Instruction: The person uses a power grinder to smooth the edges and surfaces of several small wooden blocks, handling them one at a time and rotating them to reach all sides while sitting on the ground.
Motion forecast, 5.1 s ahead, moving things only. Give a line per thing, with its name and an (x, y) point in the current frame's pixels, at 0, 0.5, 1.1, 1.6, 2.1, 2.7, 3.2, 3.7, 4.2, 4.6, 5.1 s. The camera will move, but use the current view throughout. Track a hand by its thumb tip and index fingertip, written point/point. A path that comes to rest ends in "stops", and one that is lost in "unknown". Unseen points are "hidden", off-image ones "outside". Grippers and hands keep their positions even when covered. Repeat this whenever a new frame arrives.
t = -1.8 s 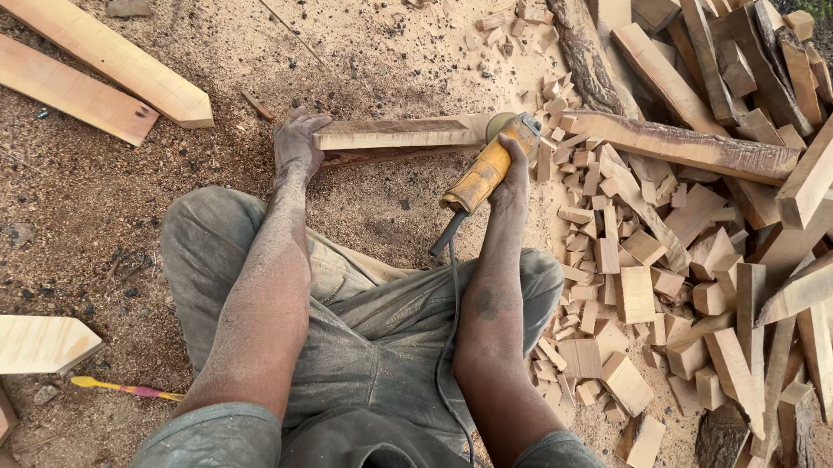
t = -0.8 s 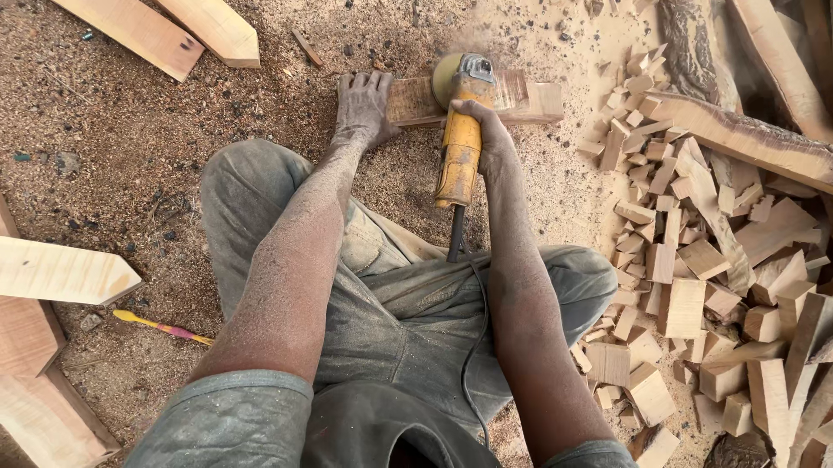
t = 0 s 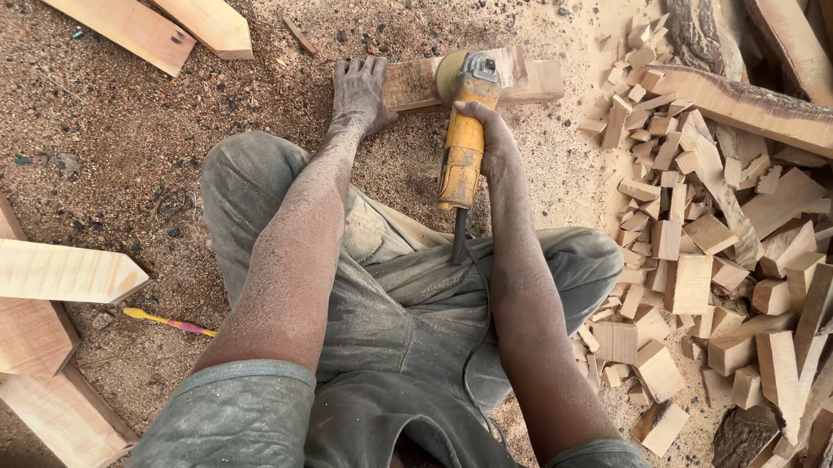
yellow angle grinder: (467, 127) (501, 124) (509, 106) (509, 126) (570, 119) (585, 117) (540, 118) (466, 110) (505, 114) (474, 128) (454, 125)
pointed wooden block with dark rough grain: (436, 81) (434, 82) (433, 83) (429, 77) (458, 73) (446, 77) (424, 73) (422, 78) (427, 77) (424, 79) (416, 78)
left hand: (393, 117)/(380, 59) (392, 120)/(377, 58) (391, 116)/(374, 57) (405, 125)/(371, 58) (438, 141)/(417, 90) (443, 118)/(466, 49) (400, 114)/(376, 35) (393, 122)/(363, 54) stops
right hand: (464, 103)/(462, 108) (503, 97)/(501, 103) (517, 72)/(508, 81) (515, 97)/(508, 104) (581, 92)/(573, 91) (600, 93)/(591, 90) (545, 91)/(540, 91) (458, 82)/(460, 87) (503, 85)/(503, 91) (467, 106)/(467, 110) (445, 106)/(448, 109)

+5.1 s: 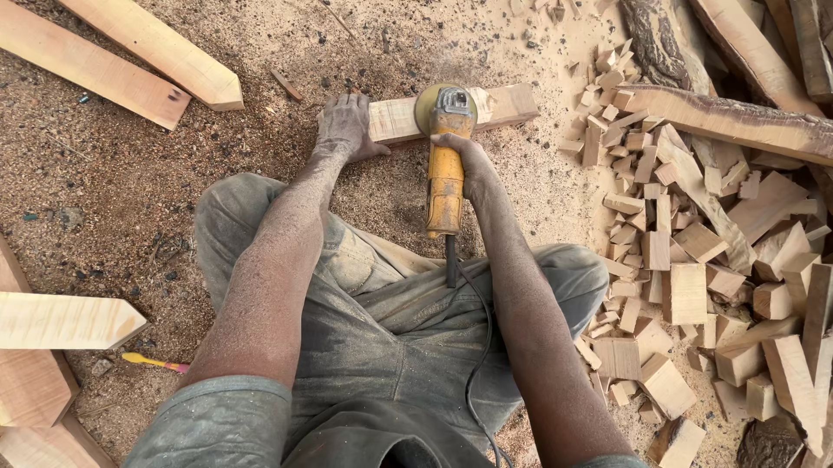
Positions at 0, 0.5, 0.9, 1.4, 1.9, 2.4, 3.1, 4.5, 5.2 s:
yellow angle grinder: (448, 157) (490, 142) (538, 139) (562, 145) (566, 156) (557, 148) (557, 148) (536, 135) (495, 135)
pointed wooden block with dark rough grain: (410, 117) (415, 113) (421, 114) (169, 93) outside outside hidden hidden hidden
pointed pinkish wooden block with two dark spots: (86, 68) (86, 68) (86, 68) (86, 68) (86, 68) (65, 9) (415, 58) (407, 97) (402, 91)
left hand: (387, 158)/(358, 101) (387, 154)/(357, 97) (377, 138)/(362, 112) (160, 117)/(175, 111) (49, 68)/(68, 81) (148, 30)/(129, 64) (344, 103)/(343, 82) (334, 132)/(336, 75) (351, 119)/(332, 105)
right hand: (436, 141)/(442, 143) (488, 114)/(487, 122) (554, 105)/(546, 109) (581, 119)/(572, 114) (593, 123)/(582, 124) (576, 119)/(571, 118) (579, 117)/(564, 116) (544, 107)/(538, 111) (490, 104)/(492, 108)

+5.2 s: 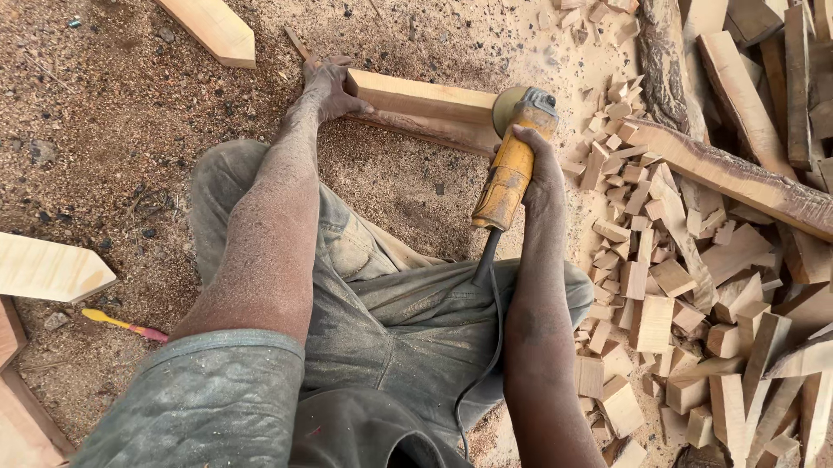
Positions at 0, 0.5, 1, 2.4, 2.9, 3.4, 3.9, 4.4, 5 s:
yellow angle grinder: (515, 157) (518, 162) (546, 177) (392, 137) (447, 154) (545, 182) (551, 182) (506, 171) (447, 145)
pointed pinkish wooden block with two dark spots: (429, 100) (432, 120) (437, 114) (436, 124) (425, 111) (446, 109) (463, 133) (430, 114) (429, 106)
left hand: (371, 118)/(353, 100) (379, 117)/(379, 87) (369, 112)/(356, 74) (374, 119)/(371, 90) (372, 120)/(357, 91) (376, 113)/(357, 81) (386, 108)/(391, 96) (384, 143)/(362, 74) (378, 142)/(367, 70)
right hand: (518, 128)/(515, 132) (524, 137)/(510, 141) (560, 149)/(549, 152) (380, 106)/(384, 110) (440, 126)/(440, 130) (556, 156)/(547, 158) (571, 155)/(559, 155) (509, 147)/(508, 147) (437, 125)/(439, 128)

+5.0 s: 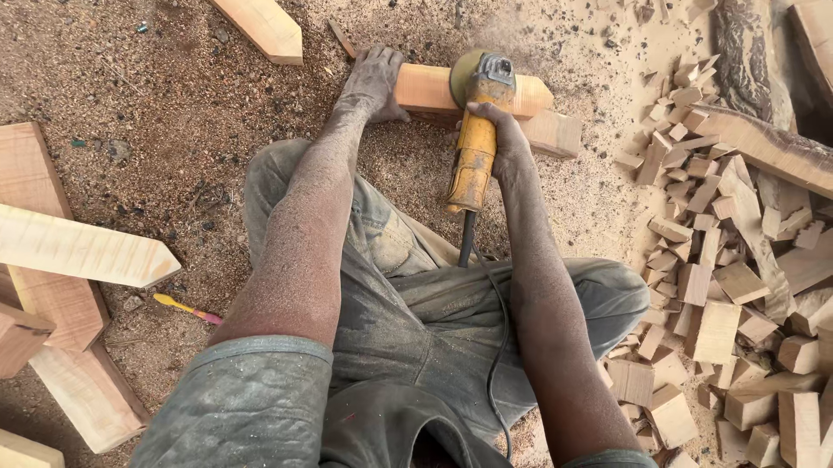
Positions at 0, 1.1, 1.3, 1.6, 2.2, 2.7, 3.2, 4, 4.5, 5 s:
yellow angle grinder: (480, 130) (514, 147) (470, 139) (524, 132) (566, 175) (594, 174) (543, 163) (519, 150) (487, 147) (494, 162)
pointed pinkish wooden block with two dark spots: (462, 90) (460, 86) (459, 92) (449, 91) (459, 106) (467, 114) (451, 107) stops
left hand: (409, 126)/(400, 52) (411, 126)/(401, 53) (409, 129)/(400, 56) (404, 130)/(392, 62) (435, 133)/(429, 70) (427, 134)/(463, 78) (446, 137)/(434, 69) (410, 131)/(415, 71) stops
right hand: (470, 109)/(473, 112) (509, 126)/(511, 129) (459, 121)/(461, 125) (529, 102)/(518, 110) (574, 149)/(569, 150) (607, 154)/(596, 148) (550, 139)/(547, 141) (521, 125)/(519, 130) (483, 122)/(483, 126) (490, 140)/(490, 143)

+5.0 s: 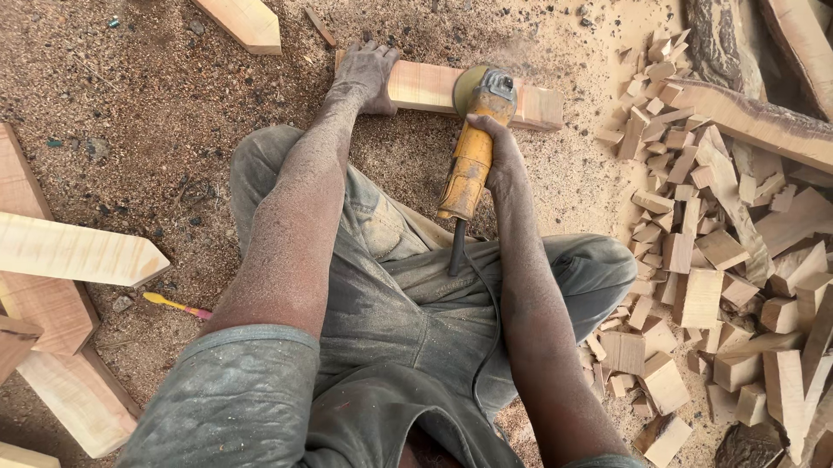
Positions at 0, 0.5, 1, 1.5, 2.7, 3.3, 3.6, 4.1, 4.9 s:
yellow angle grinder: (478, 143) (518, 146) (484, 127) (508, 152) (519, 153) (413, 130) (438, 130) (547, 137) (486, 126)
pointed pinkish wooden block with two dark spots: (433, 87) (443, 89) (427, 87) (427, 84) (449, 99) (469, 91) (449, 84) (456, 84) (420, 91)
left hand: (390, 112)/(392, 56) (391, 112)/(391, 54) (385, 114)/(385, 53) (389, 114)/(386, 54) (386, 119)/(384, 73) (383, 95)/(395, 76) (372, 89)/(375, 62) (376, 101)/(377, 62) (355, 59)/(349, 94)
right hand: (473, 121)/(474, 125) (518, 121)/(514, 125) (480, 101)/(478, 107) (509, 126)/(504, 130) (523, 124)/(521, 124) (399, 106)/(404, 109) (427, 102)/(431, 107) (553, 107)/(543, 115) (482, 101)/(483, 105)

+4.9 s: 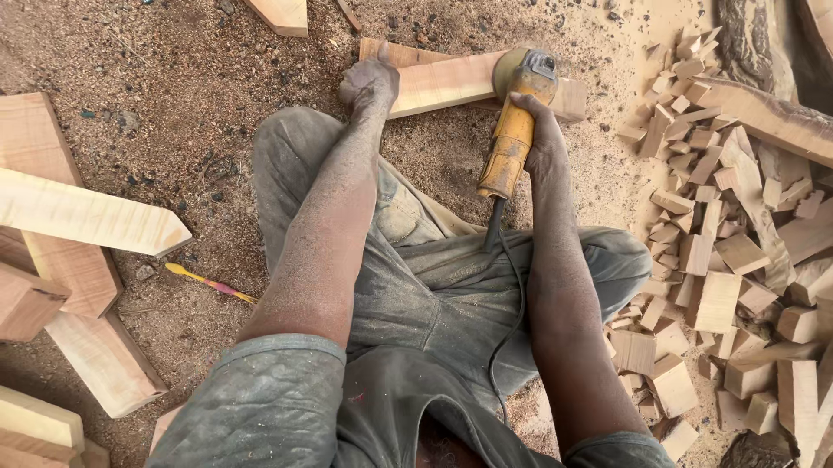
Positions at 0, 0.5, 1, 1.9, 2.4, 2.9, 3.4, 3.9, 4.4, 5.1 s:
yellow angle grinder: (518, 122) (454, 109) (499, 114) (480, 117) (589, 115) (643, 122) (549, 125) (519, 121) (505, 134) (591, 109)
pointed pinkish wooden block with two dark spots: (449, 83) (447, 80) (442, 80) (447, 86) (450, 76) (479, 102) (455, 76) (451, 73) (453, 74) (462, 54)
left hand: (386, 47)/(377, 82) (380, 53)/(375, 85) (381, 47)/(381, 86) (379, 52)/(374, 90) (389, 73)/(383, 107) (452, 136)/(476, 65) (437, 111)/(424, 38) (432, 117)/(422, 40) (433, 115)/(422, 39) (418, 78)/(405, 60)
right hand: (516, 96)/(516, 100) (444, 82)/(448, 89) (494, 91)/(493, 98) (473, 94)/(473, 99) (613, 84)/(600, 87) (671, 92)/(651, 90) (557, 96)/(549, 101) (521, 96)/(515, 100) (501, 110)/(499, 114) (610, 83)/(596, 83)

